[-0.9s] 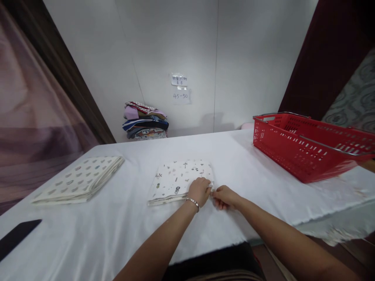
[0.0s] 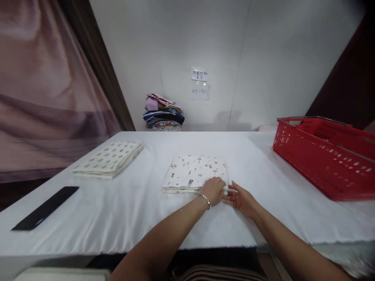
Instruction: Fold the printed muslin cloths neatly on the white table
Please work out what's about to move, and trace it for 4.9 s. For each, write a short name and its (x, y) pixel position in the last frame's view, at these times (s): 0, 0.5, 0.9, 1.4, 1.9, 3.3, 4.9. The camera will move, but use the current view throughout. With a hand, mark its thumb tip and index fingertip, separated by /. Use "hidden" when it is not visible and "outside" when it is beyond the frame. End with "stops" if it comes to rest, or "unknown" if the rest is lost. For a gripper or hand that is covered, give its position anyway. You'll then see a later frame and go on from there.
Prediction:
left hand: (221, 191)/(225, 188) (201, 189)/(201, 185) (186, 188)/(189, 185) (192, 186)/(194, 187) (189, 189)/(191, 190) (183, 182)/(183, 174) (177, 171)/(174, 171)
right hand: (230, 183)/(228, 187) (225, 186)/(227, 187) (226, 187)/(230, 190) (210, 188)/(207, 187) (211, 191)/(208, 191) (209, 192)/(206, 193) (217, 161)/(225, 155)

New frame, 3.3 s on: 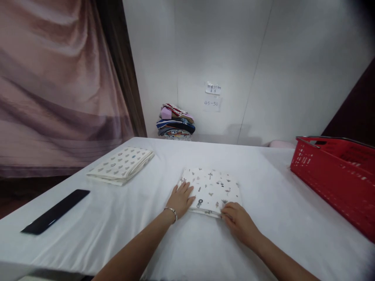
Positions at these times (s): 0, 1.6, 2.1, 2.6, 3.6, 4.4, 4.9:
white muslin cloth with small mixed animal print: (209, 190) (210, 193) (223, 189) (231, 192) stops
left hand: (193, 197)/(194, 188) (188, 184)/(184, 184) (201, 185)/(198, 186) (209, 199)/(201, 196) (195, 185)/(194, 181) (197, 181)/(199, 177) (195, 176)/(198, 174)
right hand: (224, 214)/(219, 214) (231, 177)/(238, 172) (240, 183)/(248, 177) (252, 189)/(258, 180) (203, 188)/(204, 186) (201, 190)/(201, 188) (203, 190)/(203, 192)

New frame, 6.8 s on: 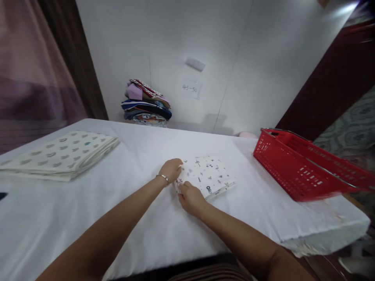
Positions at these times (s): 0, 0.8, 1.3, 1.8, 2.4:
white muslin cloth with small mixed animal print: (204, 176) (204, 177) (203, 177) (201, 177) (212, 182)
left hand: (180, 168)/(183, 165) (202, 206)/(204, 192) (199, 203)/(203, 192) (198, 212)/(203, 193) (196, 210)/(205, 197)
right hand: (180, 194)/(179, 194) (240, 180)/(238, 181) (235, 179)/(238, 183) (228, 177)/(233, 180) (238, 185)/(238, 189)

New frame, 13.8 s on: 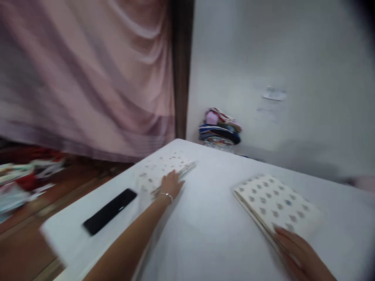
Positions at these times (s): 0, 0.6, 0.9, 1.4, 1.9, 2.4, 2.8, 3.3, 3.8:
cream muslin cloth with rows of grey motifs: (277, 206) (276, 206) (290, 219) (317, 279) outside outside outside outside outside
left hand: (184, 182)/(181, 176) (253, 199)/(243, 183) (265, 219)/(255, 205) outside/(302, 254) outside/(292, 274) (236, 219)/(230, 207) outside/(252, 270) (235, 277)/(243, 268) (232, 265)/(242, 256)
right hand: (286, 257)/(275, 238) (315, 237)/(312, 232) (320, 224)/(312, 225) outside outside unknown

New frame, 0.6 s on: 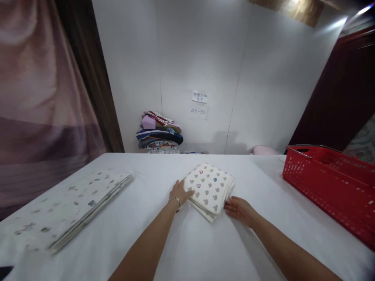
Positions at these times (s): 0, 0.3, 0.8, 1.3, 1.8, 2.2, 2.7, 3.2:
cream muslin cloth with rows of grey motifs: (207, 190) (214, 196) (219, 231) (215, 267) (235, 219) (231, 235) (228, 232) (234, 235)
left hand: (192, 192)/(184, 182) (199, 205)/(193, 197) (226, 234)/(215, 218) (210, 249)/(208, 238) (161, 223)/(160, 214) (190, 279)/(188, 257) (174, 276)/(182, 261) (161, 270)/(172, 253)
right hand: (227, 200)/(228, 197) (227, 190)/(225, 193) (224, 232)/(226, 231) (221, 268)/(217, 234) unknown

